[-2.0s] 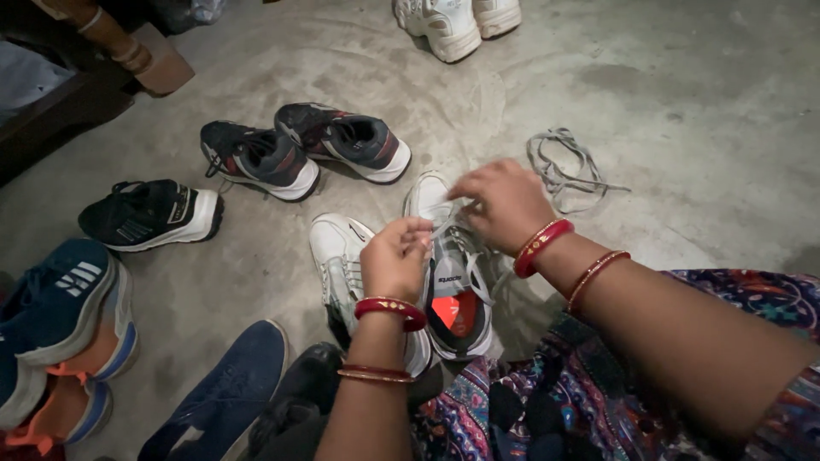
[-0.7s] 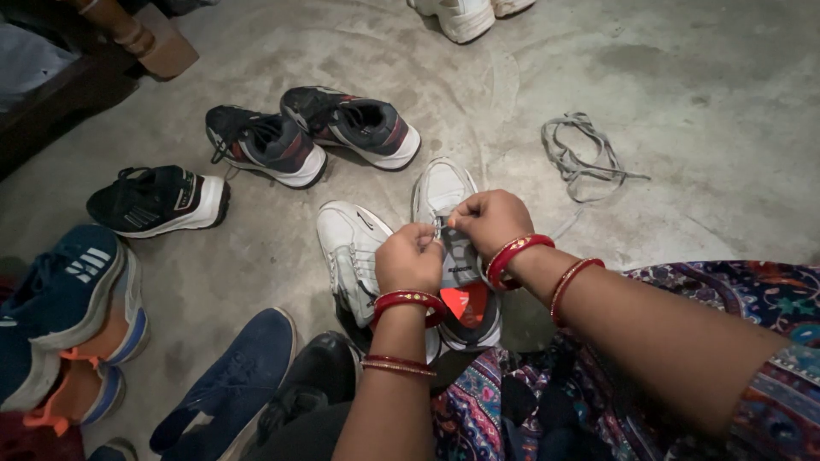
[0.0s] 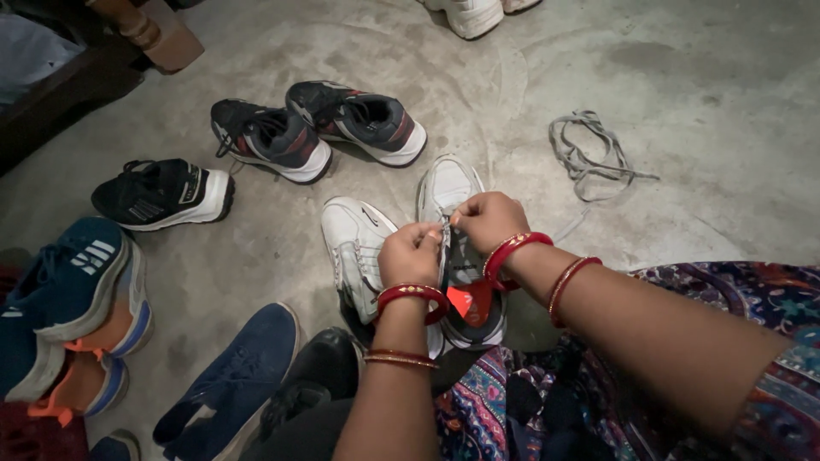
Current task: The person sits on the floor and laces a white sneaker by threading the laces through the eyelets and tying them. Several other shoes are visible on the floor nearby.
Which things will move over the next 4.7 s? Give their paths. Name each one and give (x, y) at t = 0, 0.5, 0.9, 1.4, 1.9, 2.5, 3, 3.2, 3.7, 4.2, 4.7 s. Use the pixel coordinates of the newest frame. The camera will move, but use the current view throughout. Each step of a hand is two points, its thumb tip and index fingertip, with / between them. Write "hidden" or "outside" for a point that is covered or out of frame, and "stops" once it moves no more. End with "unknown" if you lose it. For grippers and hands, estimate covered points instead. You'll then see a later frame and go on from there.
grey shoelace: (447, 228) (444, 222) (459, 215) (457, 213) (458, 212) (450, 220) stops
left hand: (434, 232)/(436, 227) (400, 216)/(402, 216) (348, 225)/(353, 220) (405, 226)/(403, 223) (414, 229)/(416, 212) (385, 241)/(382, 230) (419, 245)/(421, 241) (416, 244)/(413, 242) (420, 231)/(425, 221) (442, 225)/(445, 219) (426, 226)/(435, 218)
right hand: (455, 220)/(458, 217) (463, 197)/(459, 203) (492, 189)/(483, 195) (492, 214)/(483, 194) (505, 213)/(482, 191) (490, 219)/(477, 198) (482, 219)/(467, 206) (479, 219)/(464, 205) (466, 217)/(460, 203) (462, 212)/(463, 206) (463, 214)/(469, 216)

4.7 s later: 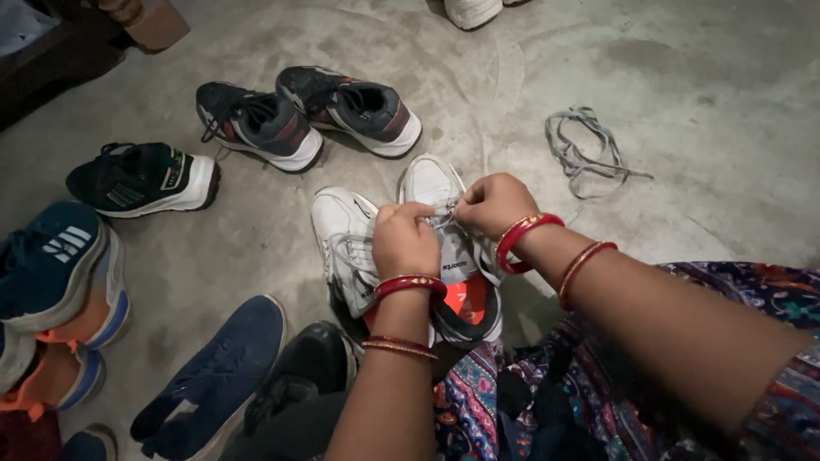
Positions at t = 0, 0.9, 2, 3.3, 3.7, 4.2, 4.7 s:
grey shoelace: (446, 216) (443, 217) (451, 223) (436, 230) stops
left hand: (422, 221)/(431, 213) (422, 222)/(427, 207) (442, 232)/(434, 231) (428, 239)/(425, 235) (424, 236)/(421, 237) (427, 236)/(423, 236) (425, 251)/(421, 232)
right hand: (459, 211)/(465, 213) (458, 212)/(468, 212) (457, 208)/(457, 203) (452, 235)/(443, 225) (442, 229)/(441, 224) stops

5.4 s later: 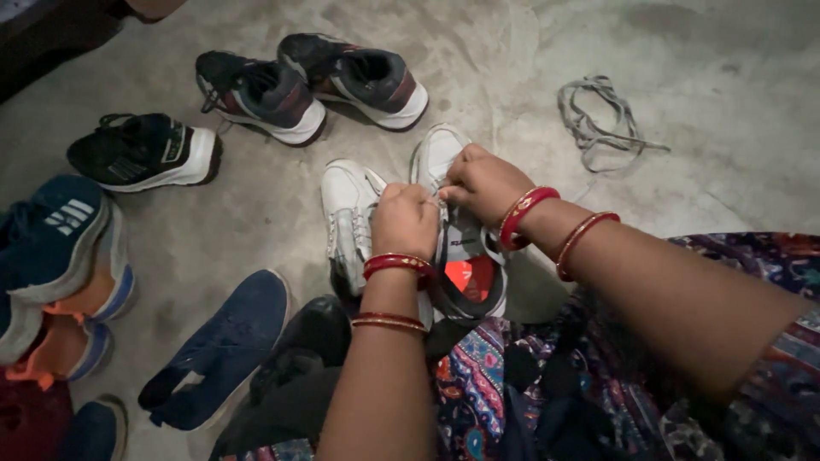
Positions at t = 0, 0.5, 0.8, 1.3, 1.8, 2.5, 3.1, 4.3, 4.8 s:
white sneaker with orange insole: (461, 225) (462, 229) (462, 224) (462, 223) (458, 219) (471, 178) (482, 172) (479, 187) (480, 191)
grey shoelace: (442, 204) (447, 201) (442, 197) (453, 192) (450, 184) (477, 157) (472, 144) (487, 137) (492, 147)
left hand: (432, 201)/(426, 202) (440, 195)/(431, 203) (433, 195)/(427, 202) (416, 200)/(417, 217) (423, 195)/(430, 203) (445, 143)/(425, 146) (433, 154)/(436, 158) (454, 141)/(454, 139) (485, 150)/(486, 138)
right hand: (443, 197)/(448, 188) (447, 194)/(450, 190) (447, 195)/(452, 186) (468, 160)/(460, 155) (468, 204)/(481, 157) (508, 202)/(515, 131) (509, 207)/(488, 149) (522, 155)/(512, 115) (498, 151)/(489, 138)

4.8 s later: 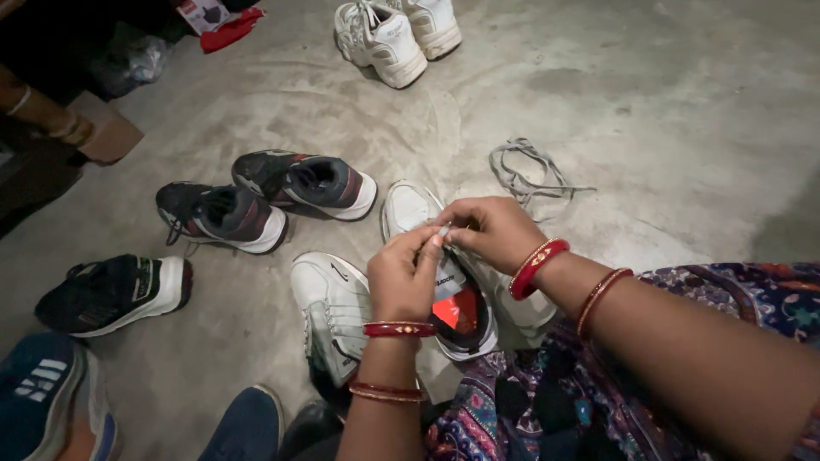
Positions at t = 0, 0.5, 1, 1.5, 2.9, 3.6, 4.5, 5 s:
grey shoelace: (442, 233) (415, 238) (405, 280) (432, 230) (427, 228) (443, 238) stops
left hand: (435, 239)/(434, 227) (329, 234)/(338, 252) (269, 255)/(272, 260) (411, 233)/(415, 214) (397, 231)/(402, 232) (434, 246)/(427, 249) (440, 244)/(434, 249) (387, 241)/(399, 237)
right hand: (449, 235)/(438, 225) (464, 238)/(466, 242) (460, 267)/(449, 228) (449, 233)/(442, 225) (457, 223)/(453, 216) (455, 237)/(457, 241) (461, 230)/(458, 237) (479, 243)/(491, 241)

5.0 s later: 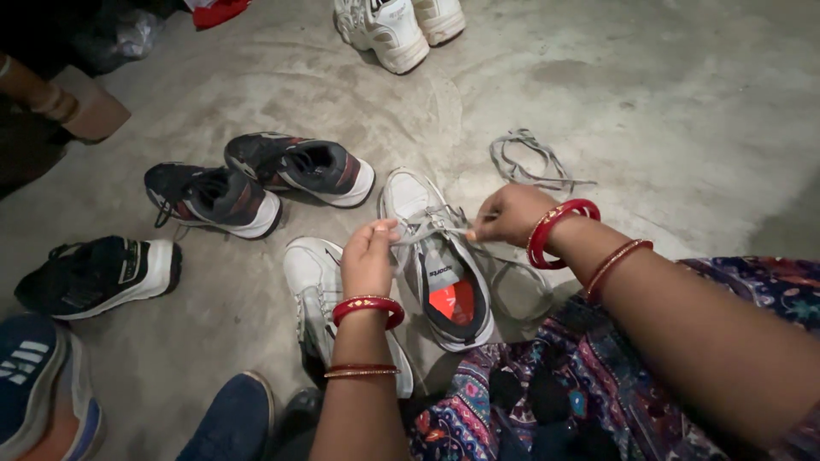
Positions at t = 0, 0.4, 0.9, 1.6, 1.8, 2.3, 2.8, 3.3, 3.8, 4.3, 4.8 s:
grey shoelace: (442, 230) (466, 228) (457, 225) (437, 233) (438, 234) (440, 236) (426, 213) (447, 183) (441, 178) (449, 188) (447, 194)
left hand: (382, 229)/(393, 225) (394, 245)/(379, 220) (411, 249)/(405, 226) (397, 242)/(394, 226) (392, 241)/(388, 225) (390, 233)/(391, 221) (429, 232)/(418, 190) (375, 222)/(372, 208) (435, 241)/(396, 179) (449, 227)/(400, 170) (467, 208)/(446, 189)
right hand: (475, 233)/(486, 231) (536, 160)/(532, 168) (497, 227)/(504, 217) (457, 237)/(463, 239) (461, 240)/(465, 245) (465, 217)/(468, 212) (431, 215)/(413, 176) (530, 151)/(532, 148) (463, 147)/(449, 134) (470, 151)/(455, 133) (463, 154)/(452, 153)

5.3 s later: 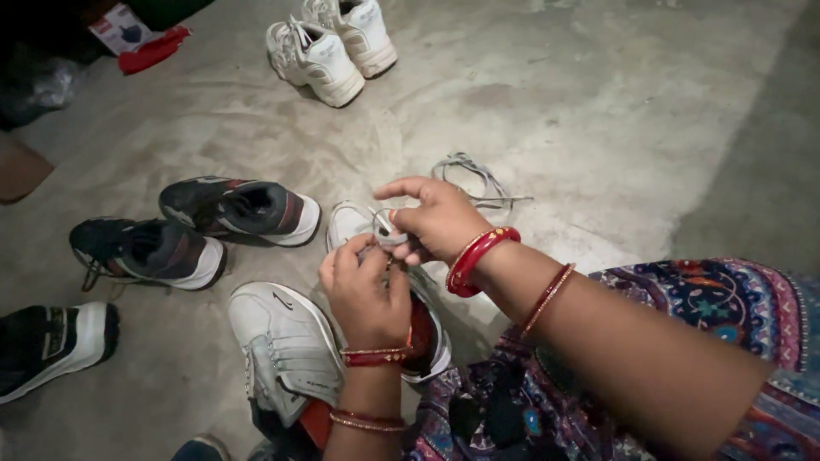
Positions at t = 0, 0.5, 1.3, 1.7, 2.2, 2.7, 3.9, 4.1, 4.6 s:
grey shoelace: (388, 233) (385, 252) (377, 236) (375, 257) (372, 268) (368, 274) (367, 265) (363, 265) (377, 261)
left hand: (401, 261)/(386, 241) (391, 262)/(381, 246) (319, 273)/(313, 266) (361, 265)/(360, 246) (342, 278)/(338, 270) (360, 276)/(358, 274) (339, 266)/(337, 266) (232, 308)/(244, 304) (345, 285)/(342, 283)
right hand: (392, 217)/(378, 198) (390, 240)/(382, 224) (452, 212)/(462, 176) (386, 255)/(381, 246) (378, 260)/(372, 247) (373, 269)/(373, 262) (381, 271)/(373, 249) (378, 265)/(387, 241) (396, 268)/(397, 229)

